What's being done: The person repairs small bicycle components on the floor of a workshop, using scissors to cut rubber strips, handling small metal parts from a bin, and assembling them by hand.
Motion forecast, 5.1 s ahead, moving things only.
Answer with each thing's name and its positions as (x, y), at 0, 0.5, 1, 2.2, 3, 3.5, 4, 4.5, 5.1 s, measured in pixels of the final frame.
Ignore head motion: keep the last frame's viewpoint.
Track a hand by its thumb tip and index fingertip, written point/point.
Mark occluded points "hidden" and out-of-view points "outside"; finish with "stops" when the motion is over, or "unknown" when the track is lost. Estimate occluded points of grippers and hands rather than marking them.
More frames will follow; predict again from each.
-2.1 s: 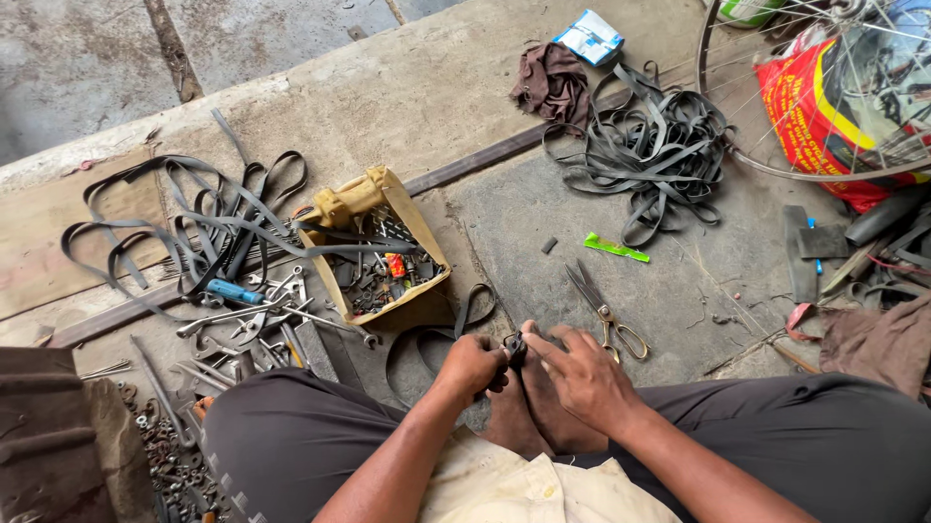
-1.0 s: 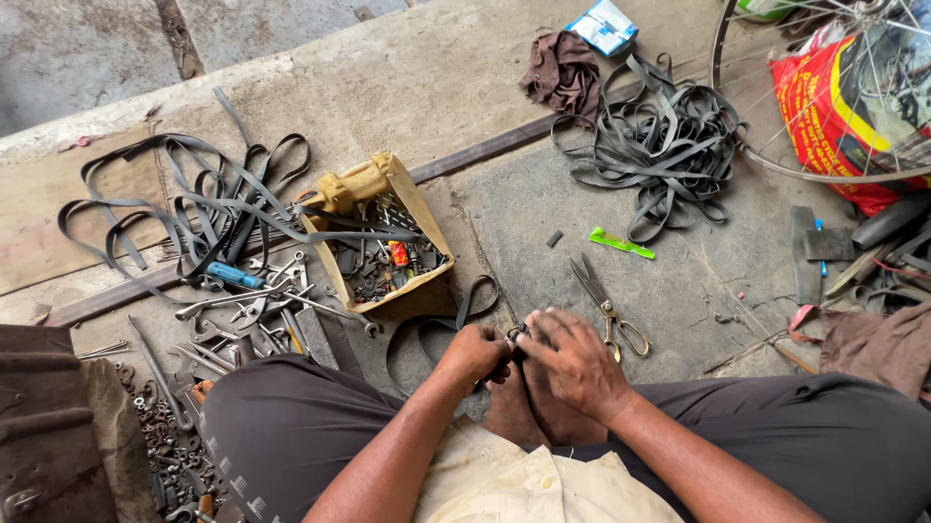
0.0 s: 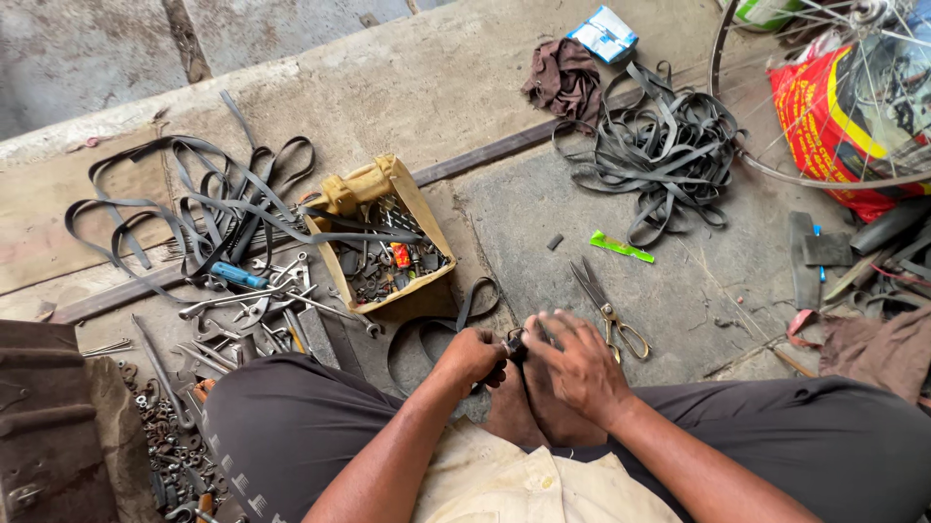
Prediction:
long black rubber strip: (439, 327) (440, 326) (436, 326) (442, 326) (486, 300) (495, 318) (489, 278) (489, 275) (510, 291)
left hand: (508, 346)/(505, 356) (509, 347)/(504, 356) (510, 345)/(507, 358) (507, 348)/(501, 357) (484, 276)/(480, 276) (501, 287)/(503, 282) (491, 254)/(487, 247) (485, 244)/(479, 231) (495, 281)/(490, 267)
right hand: (555, 357)/(526, 331) (553, 355)/(520, 329) (551, 357)/(516, 332) (559, 358)/(519, 330) (547, 336)/(542, 311) (536, 344)/(539, 330) (521, 352)/(524, 317) (526, 348)/(526, 316) (518, 347)/(516, 320)

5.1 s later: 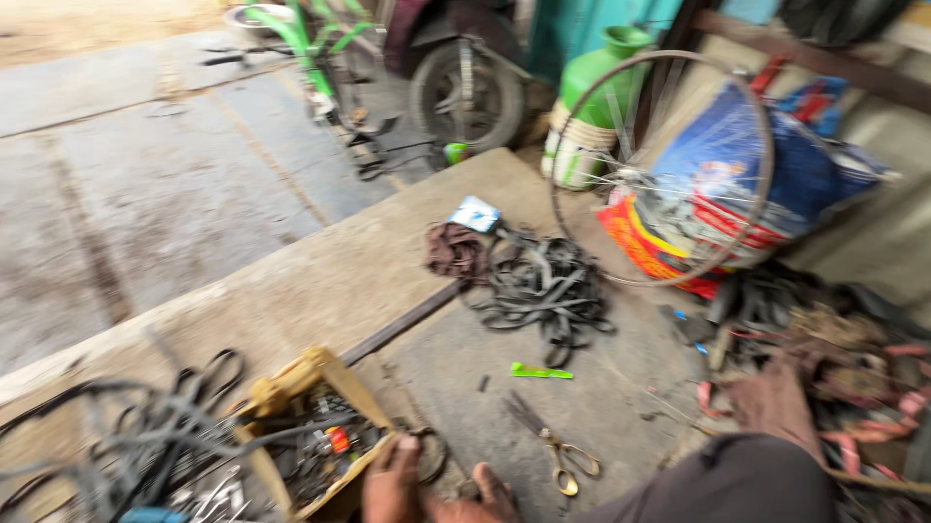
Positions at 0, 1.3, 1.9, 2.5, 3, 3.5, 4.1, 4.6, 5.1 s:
long black rubber strip: (426, 453) (408, 449) (416, 450) (419, 451) (421, 450) (445, 445) outside (400, 456) (420, 462)
left hand: (408, 448)/(402, 436) (397, 445)/(397, 435) (403, 445)/(402, 437) (414, 444)/(421, 439) (419, 450)/(421, 444) (431, 464)/(430, 452) outside (399, 453)/(397, 446) (415, 460)/(413, 452)
right hand: (442, 511)/(436, 483) (436, 514)/(417, 479) (425, 498)/(419, 481) (441, 465)/(462, 459) (459, 442)/(450, 423) (451, 430)/(444, 418) (442, 447)/(439, 437) (433, 448)/(430, 435) (432, 454)/(420, 448)

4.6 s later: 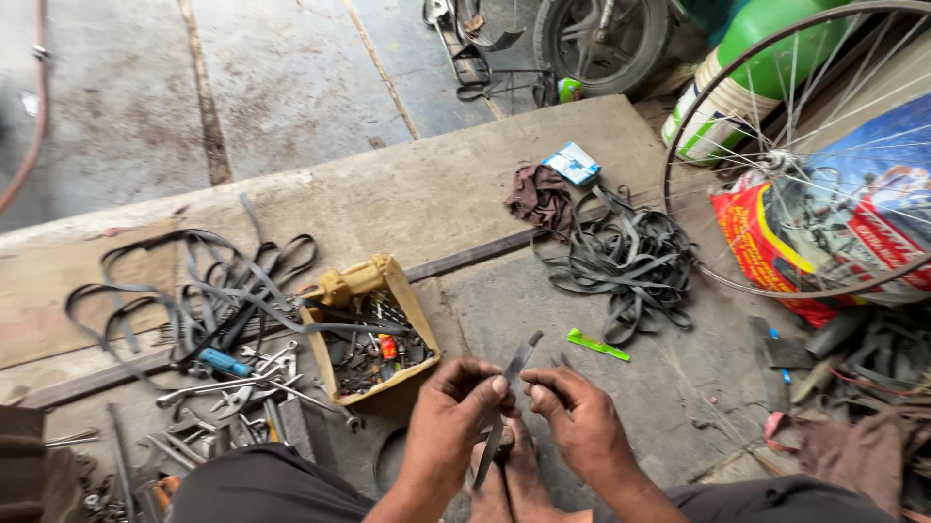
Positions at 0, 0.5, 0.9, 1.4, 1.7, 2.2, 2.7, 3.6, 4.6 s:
brass-handled scissors: (564, 363) (564, 363) (564, 363) (564, 363) (564, 363) (564, 363) (564, 363) (564, 363) (606, 341)
long black rubber strip: (503, 389) (515, 400) (513, 405) (511, 430) (506, 441) (503, 445) (502, 448) (485, 419) (506, 407)
left hand: (504, 386)/(502, 378) (512, 397)/(510, 388) (514, 397)/(511, 398) (489, 403)/(496, 399) (489, 410)/(499, 404) (486, 414)/(498, 410) (492, 414)/(490, 413) (484, 423)/(485, 428) (505, 431)/(498, 420)
right hand: (532, 392)/(527, 378) (531, 398)/(517, 387) (530, 402)/(524, 397) (527, 398)/(526, 395) (510, 401)/(515, 394) (507, 404)/(513, 395) (499, 403)/(516, 387) (540, 341)/(544, 295) (613, 350)/(595, 332)

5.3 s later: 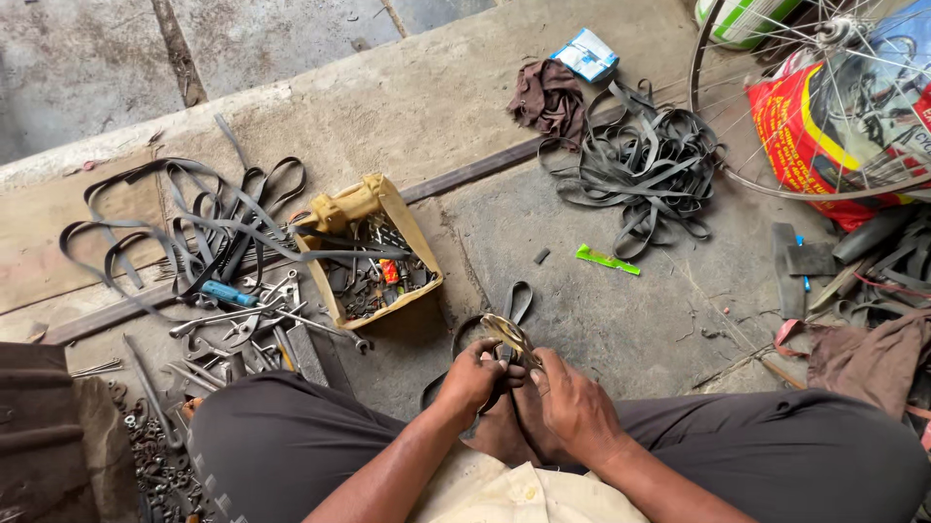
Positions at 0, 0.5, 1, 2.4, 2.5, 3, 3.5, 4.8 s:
brass-handled scissors: (524, 352) (513, 363) (515, 363) (511, 368) (507, 368) (514, 361) (514, 352) (607, 344)
long black rubber strip: (495, 327) (502, 338) (502, 331) (494, 333) (496, 333) (495, 327) (497, 334) (453, 372)
left hand: (500, 362)/(503, 341) (494, 370)/(499, 354) (499, 371)/(501, 355) (498, 368)/(502, 353) (497, 368)/(501, 351) (499, 370)/(504, 355) (498, 374)/(495, 349) (500, 251)/(518, 223)
right hand: (538, 379)/(540, 364) (527, 379)/(538, 376) (528, 383)/(538, 373) (527, 382)/(535, 367) (527, 384)/(536, 373) (528, 380)/(539, 368) (531, 382)/(541, 369) (520, 351)/(534, 349)

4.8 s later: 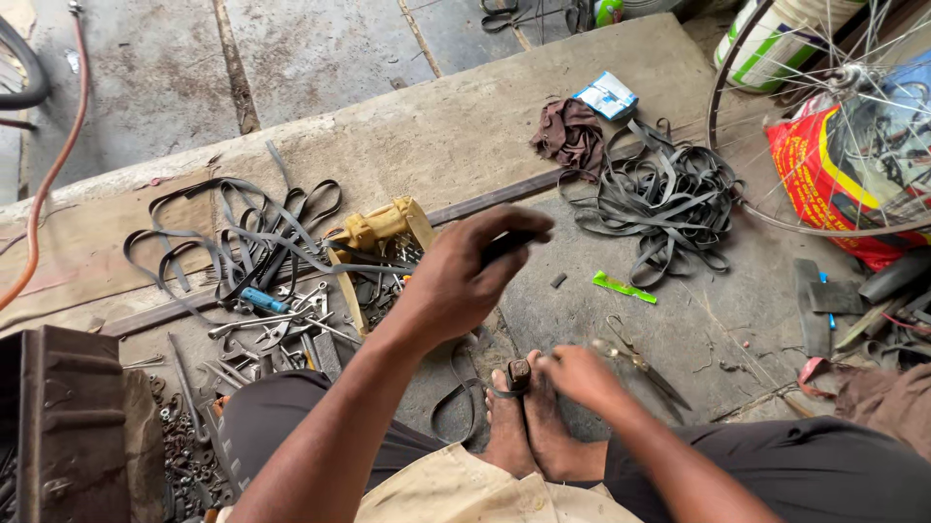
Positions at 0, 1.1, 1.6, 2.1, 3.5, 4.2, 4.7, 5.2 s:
long black rubber strip: (473, 363) (529, 188) (492, 274) (515, 275) (520, 233) (507, 303) (517, 311) (503, 304)
left hand: (524, 253)/(544, 229) (474, 226)/(499, 207) (477, 325)/(478, 283) (478, 346)/(483, 354) (516, 293)/(527, 274) (459, 267)/(521, 282) (474, 314)/(521, 330) (499, 342)/(505, 328)
right hand: (545, 364)/(560, 364) (581, 141)/(574, 150) (504, 303)/(496, 336) (551, 197)/(539, 201) (531, 137)/(524, 140) (537, 297)/(527, 271) (538, 277)/(517, 264) (525, 283)/(503, 263)

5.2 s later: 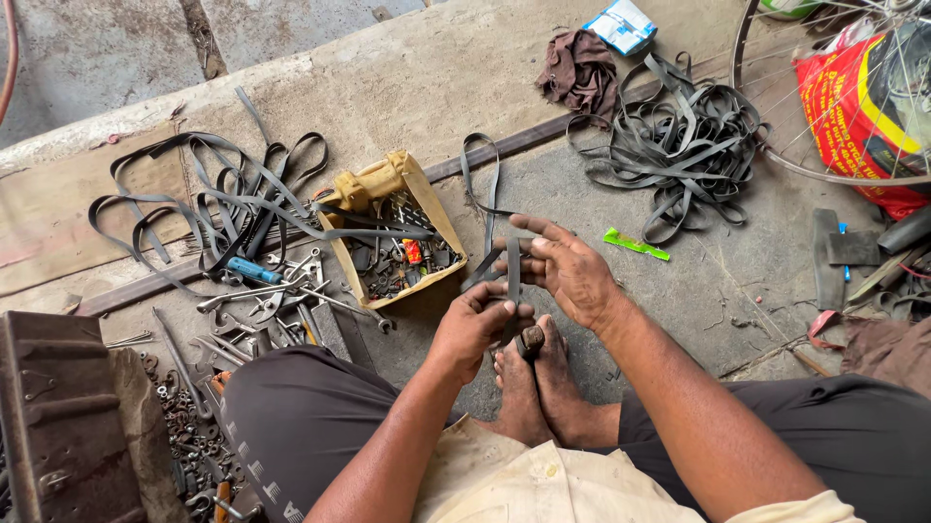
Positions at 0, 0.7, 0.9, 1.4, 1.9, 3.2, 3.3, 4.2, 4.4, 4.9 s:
long black rubber strip: (514, 266) (511, 268) (506, 269) (500, 266) (500, 248) (498, 282) (498, 284) stops
left hand: (509, 304)/(514, 289) (516, 308)/(517, 290) (505, 294)/(511, 281) (505, 296)/(510, 281) (467, 271)/(467, 262) (519, 304)/(520, 284) (520, 304)/(518, 281) (514, 310)/(515, 294) stops
right hand: (539, 244)/(513, 222) (537, 242)/(510, 225) (530, 252)/(503, 234) (510, 286)/(511, 273) (560, 170)/(560, 172) (531, 307)/(529, 308) (530, 310)/(529, 307) (529, 326)/(527, 308) stops

